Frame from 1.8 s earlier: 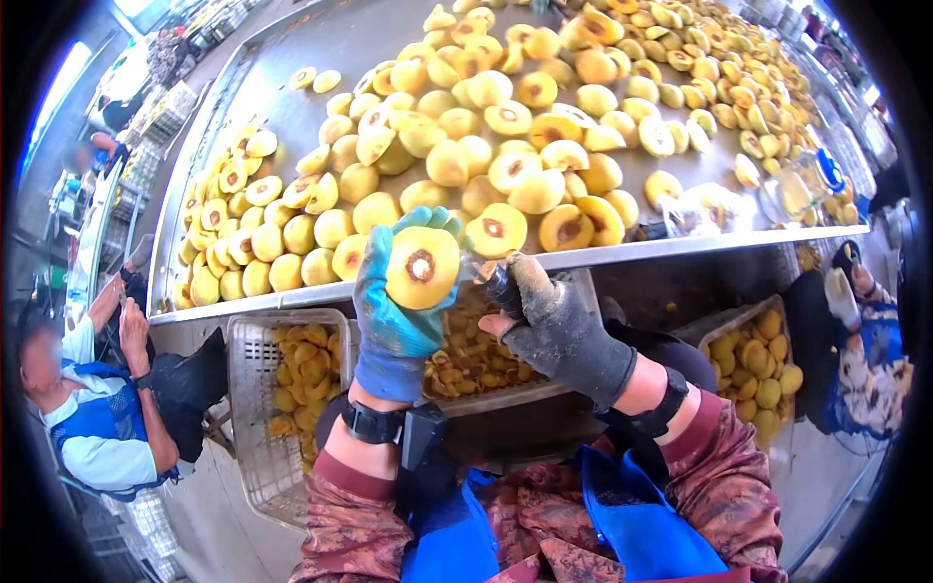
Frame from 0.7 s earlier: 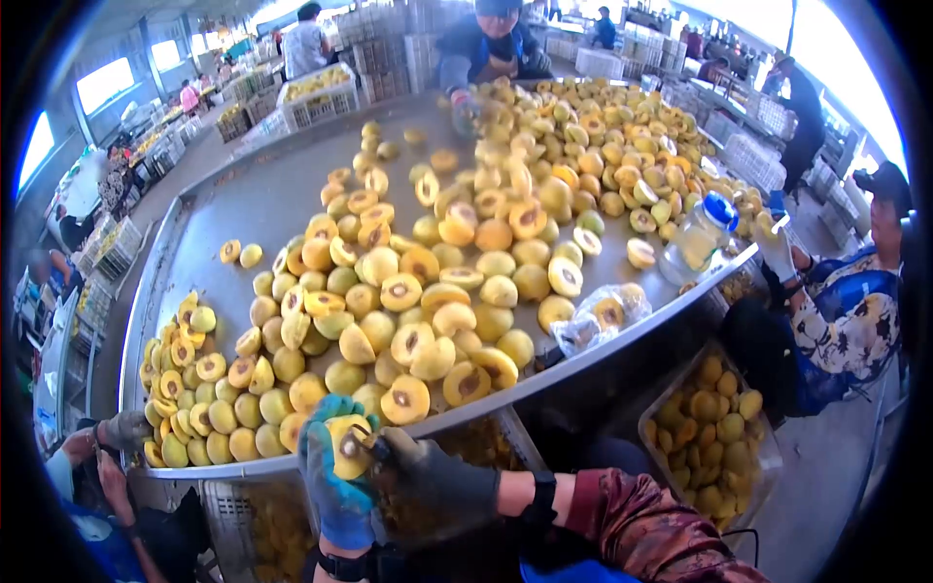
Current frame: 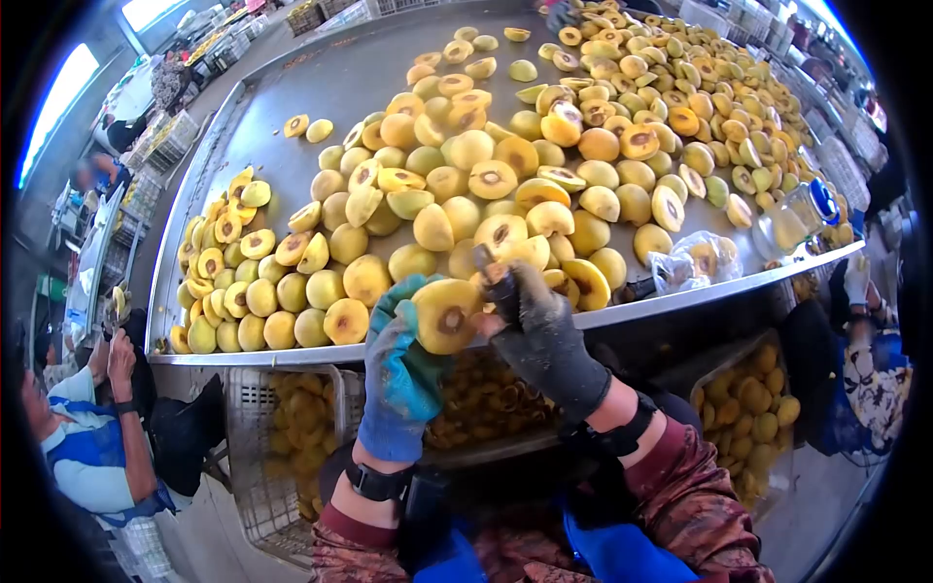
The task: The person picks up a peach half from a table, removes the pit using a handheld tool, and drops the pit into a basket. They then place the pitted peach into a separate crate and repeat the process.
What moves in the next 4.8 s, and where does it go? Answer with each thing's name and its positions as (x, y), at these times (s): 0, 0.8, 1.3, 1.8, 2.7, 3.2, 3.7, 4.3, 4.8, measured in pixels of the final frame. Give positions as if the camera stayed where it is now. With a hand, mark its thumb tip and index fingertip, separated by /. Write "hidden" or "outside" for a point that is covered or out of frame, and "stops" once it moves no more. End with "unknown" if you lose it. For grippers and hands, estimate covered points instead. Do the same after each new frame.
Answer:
black-handled pitting tool: (500, 289) (449, 346) (452, 365) (455, 390) (468, 406) (476, 421) (473, 384) (510, 394) (476, 391)
yellow peach half: (446, 315) (419, 332) (434, 342) (458, 353) (471, 361) (467, 376) (467, 349) hidden hidden
yellow peach half: (345, 321) (345, 321) (345, 321) (345, 321) (345, 321) (345, 321) (345, 321) (345, 321) (372, 320)
left hand: (399, 313)/(418, 281) (374, 310)/(407, 280) (399, 334)/(419, 295) (430, 331)/(455, 306) (476, 343)/(485, 332) (473, 368)/(489, 342) (429, 312)/(474, 312) (283, 395)/(252, 372) (374, 321)/(370, 292)
right hand: (470, 318)/(492, 276) (455, 377)/(456, 338) (449, 397)/(450, 364) (454, 429)/(444, 386) (462, 449)/(447, 400) (483, 458)/(477, 454) (487, 396)/(477, 370) (526, 400)/(507, 380) (480, 413)/(485, 387)

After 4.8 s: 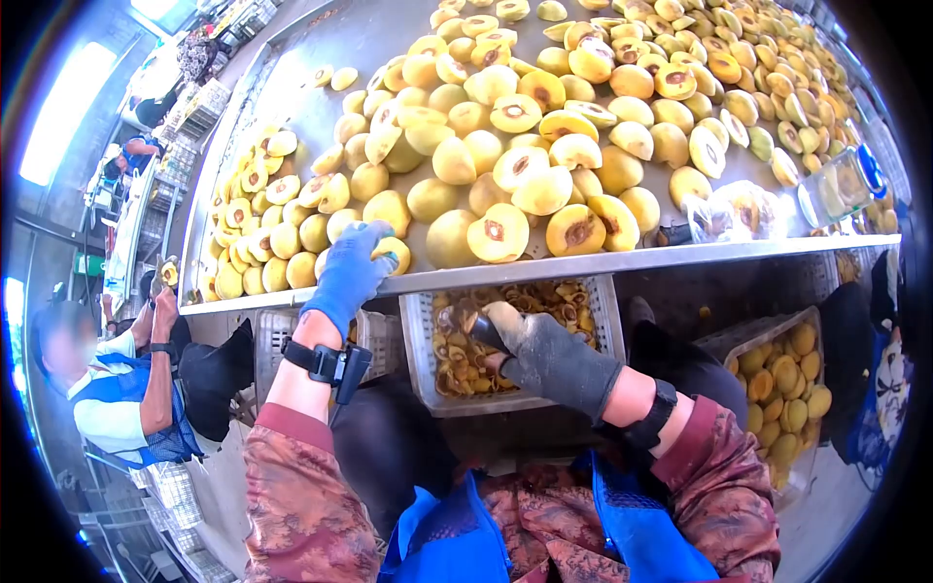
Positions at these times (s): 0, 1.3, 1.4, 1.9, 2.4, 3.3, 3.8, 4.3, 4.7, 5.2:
black-handled pitting tool: (485, 331) (471, 334) (474, 338) (473, 368) (522, 361) (488, 313) (485, 297) (478, 319) (474, 321) (481, 355)
yellow peach half: (389, 257) (458, 307) (460, 308) (464, 308) hidden hidden hidden hidden hidden hidden
yellow peach half: (386, 213) (386, 213) (386, 213) (386, 213) (386, 213) (420, 266) (456, 284) (457, 294) (454, 298) (481, 313)
left hand: (390, 257)/(387, 228) (436, 264)/(459, 260) (445, 273)/(464, 269) (449, 287)/(464, 262) (296, 317)/(278, 296) (360, 229)/(426, 209) (447, 268)/(455, 230) (431, 288)/(448, 242) (433, 286)/(448, 246) (472, 295)/(500, 278)
right hand: (489, 356)/(495, 327) (486, 357)/(473, 319) (481, 361)/(470, 319) (467, 410)/(452, 380) (548, 357)/(540, 344) (480, 351)/(486, 299) (488, 329)/(493, 276) (478, 357)/(465, 289) (477, 357)/(463, 291) (480, 395)/(469, 346)

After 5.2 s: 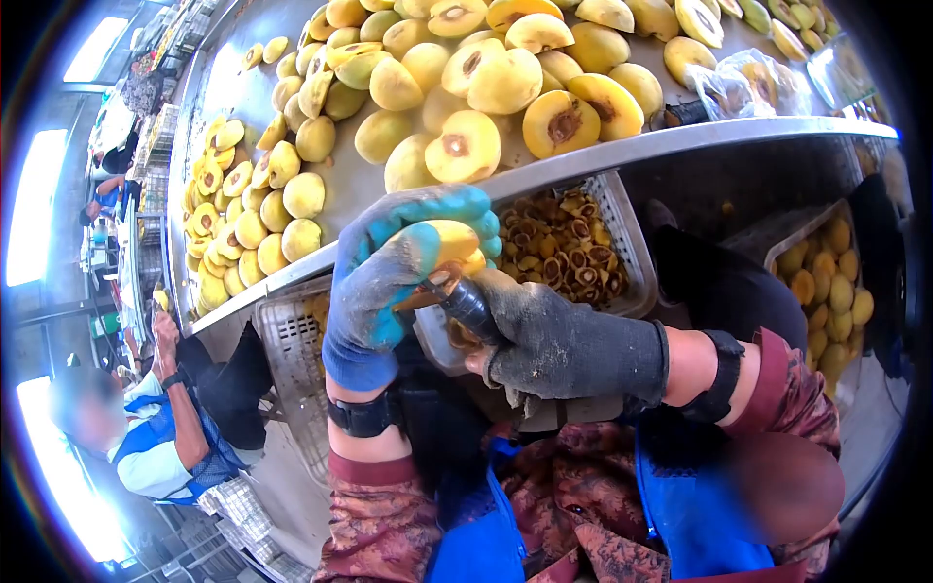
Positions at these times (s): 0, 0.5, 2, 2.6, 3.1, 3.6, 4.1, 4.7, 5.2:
black-handled pitting tool: (466, 306) (483, 352) (577, 108) (505, 145) (444, 229) (449, 243) (447, 263) (467, 278) (477, 313)
yellow peach half: (445, 254) (460, 283) hidden hidden hidden hidden hidden hidden hidden
yellow peach half: (462, 146) (462, 146) (472, 139) (430, 174) (387, 219) (401, 232) (408, 243) (442, 235) (436, 257)
left hand: (415, 232)/(463, 200) (436, 265)/(495, 239) (476, 144)/(455, 95) (362, 140)/(405, 108) (295, 190)/(373, 141) (304, 208)/(379, 161) (315, 239)/(379, 172) (394, 205)/(439, 170) (458, 235)/(470, 210)
right hand: (475, 358)/(451, 297) (483, 403)/(483, 381) (553, 158)/(558, 120) (461, 193)/(472, 143) (446, 261)/(450, 222) (470, 274)/(446, 216) (459, 316)/(438, 242) (467, 329)/(452, 255) (472, 375)/(446, 303)

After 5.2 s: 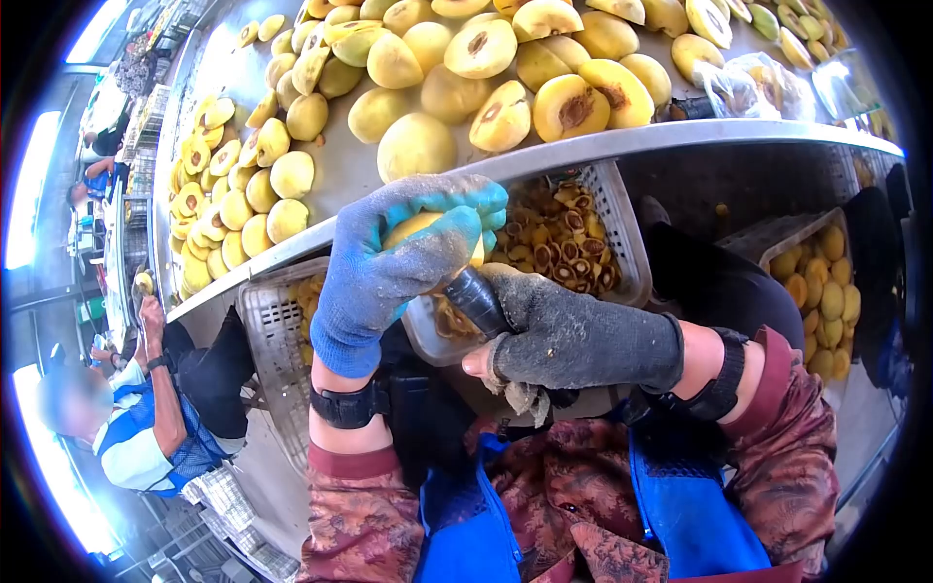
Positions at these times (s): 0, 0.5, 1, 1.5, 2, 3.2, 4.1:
black-handled pitting tool: (474, 300) (475, 289) (480, 314) (476, 332) (473, 264) (495, 254) (458, 234)
yellow peach half: (433, 239) (429, 234) (432, 246) (435, 262) (431, 215) hidden hidden
large yellow peach half: (415, 149) (415, 149) (415, 149) (415, 149) (415, 149) (303, 143) (408, 206)
left hand: (460, 214)/(471, 190) (462, 211)/(457, 185) (471, 234)/(474, 194) (446, 253)/(487, 198) (348, 161)/(427, 137) (242, 131)/(308, 101) (326, 186)/(397, 132)
right hand: (468, 366)/(440, 289) (467, 346)/(449, 283) (465, 371)/(477, 345) (476, 394)/(488, 387) (493, 276)/(475, 238) (503, 296)/(486, 235) (468, 263)/(465, 214)

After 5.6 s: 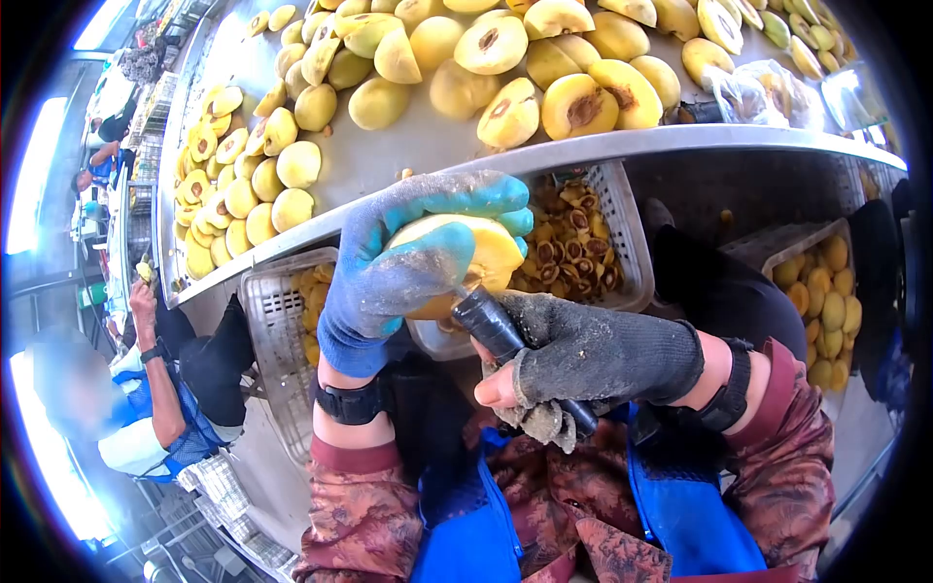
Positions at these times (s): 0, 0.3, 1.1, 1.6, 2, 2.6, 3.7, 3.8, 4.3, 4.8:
black-handled pitting tool: (488, 325) (483, 333) (460, 307) (540, 286) (514, 293) (480, 213) (458, 240) (457, 242) (451, 238) (448, 239)
large yellow peach half: (464, 259) (454, 264) (445, 221) (253, 264) hidden hidden hidden hidden hidden hidden
greenish-yellow peach half: (379, 102) (379, 102) (379, 102) (379, 102) (379, 102) (347, 132) (419, 210) (418, 211) (406, 209) (402, 208)
left hand: (462, 232)/(489, 185) (431, 242)/(485, 191) (368, 169)/(443, 139) (183, 256)/(223, 205) (369, 130)/(332, 82) (274, 96)/(362, 82) (345, 182)/(418, 140) (345, 186)/(411, 142) (337, 189)/(384, 135) (324, 189)/(397, 124)
right hand: (483, 393)/(482, 365) (476, 405)/(484, 374) (459, 391)/(441, 353) (551, 292)/(529, 272) (545, 288)/(530, 269) (468, 277)/(465, 190) (466, 283)/(453, 194) (464, 291)/(445, 208) (448, 289)/(440, 205) (440, 325)/(442, 205)

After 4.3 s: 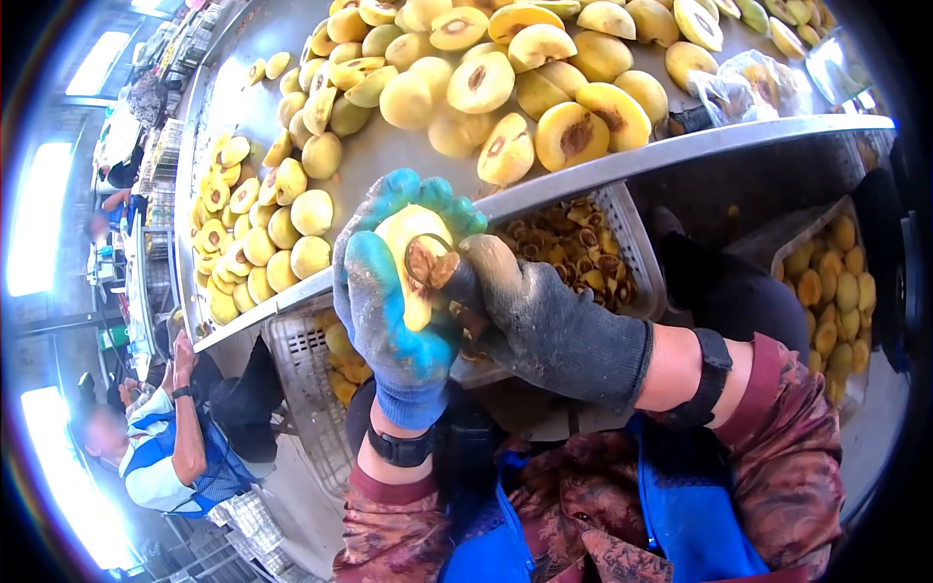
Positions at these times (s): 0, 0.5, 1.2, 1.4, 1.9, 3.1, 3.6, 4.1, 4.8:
black-handled pitting tool: (461, 280) (458, 281) (449, 280) (451, 281) (464, 294) (476, 267) (538, 157) (481, 252) (462, 270)
greenish-yellow peach half: (415, 259) (411, 261) (405, 262) (410, 264) (423, 271) (402, 247) (453, 220) (432, 239) (421, 256)
left hand: (350, 248)/(388, 190) (339, 252)/(399, 181) (309, 253)/(392, 176) unknown
right hand: (463, 327)/(447, 250) (458, 360)/(449, 250) (457, 331)/(445, 259) (453, 329)/(444, 250) (466, 352)/(458, 264) (462, 322)/(456, 265) (504, 215)/(516, 125) (489, 278)/(475, 214) (469, 312)/(450, 244)

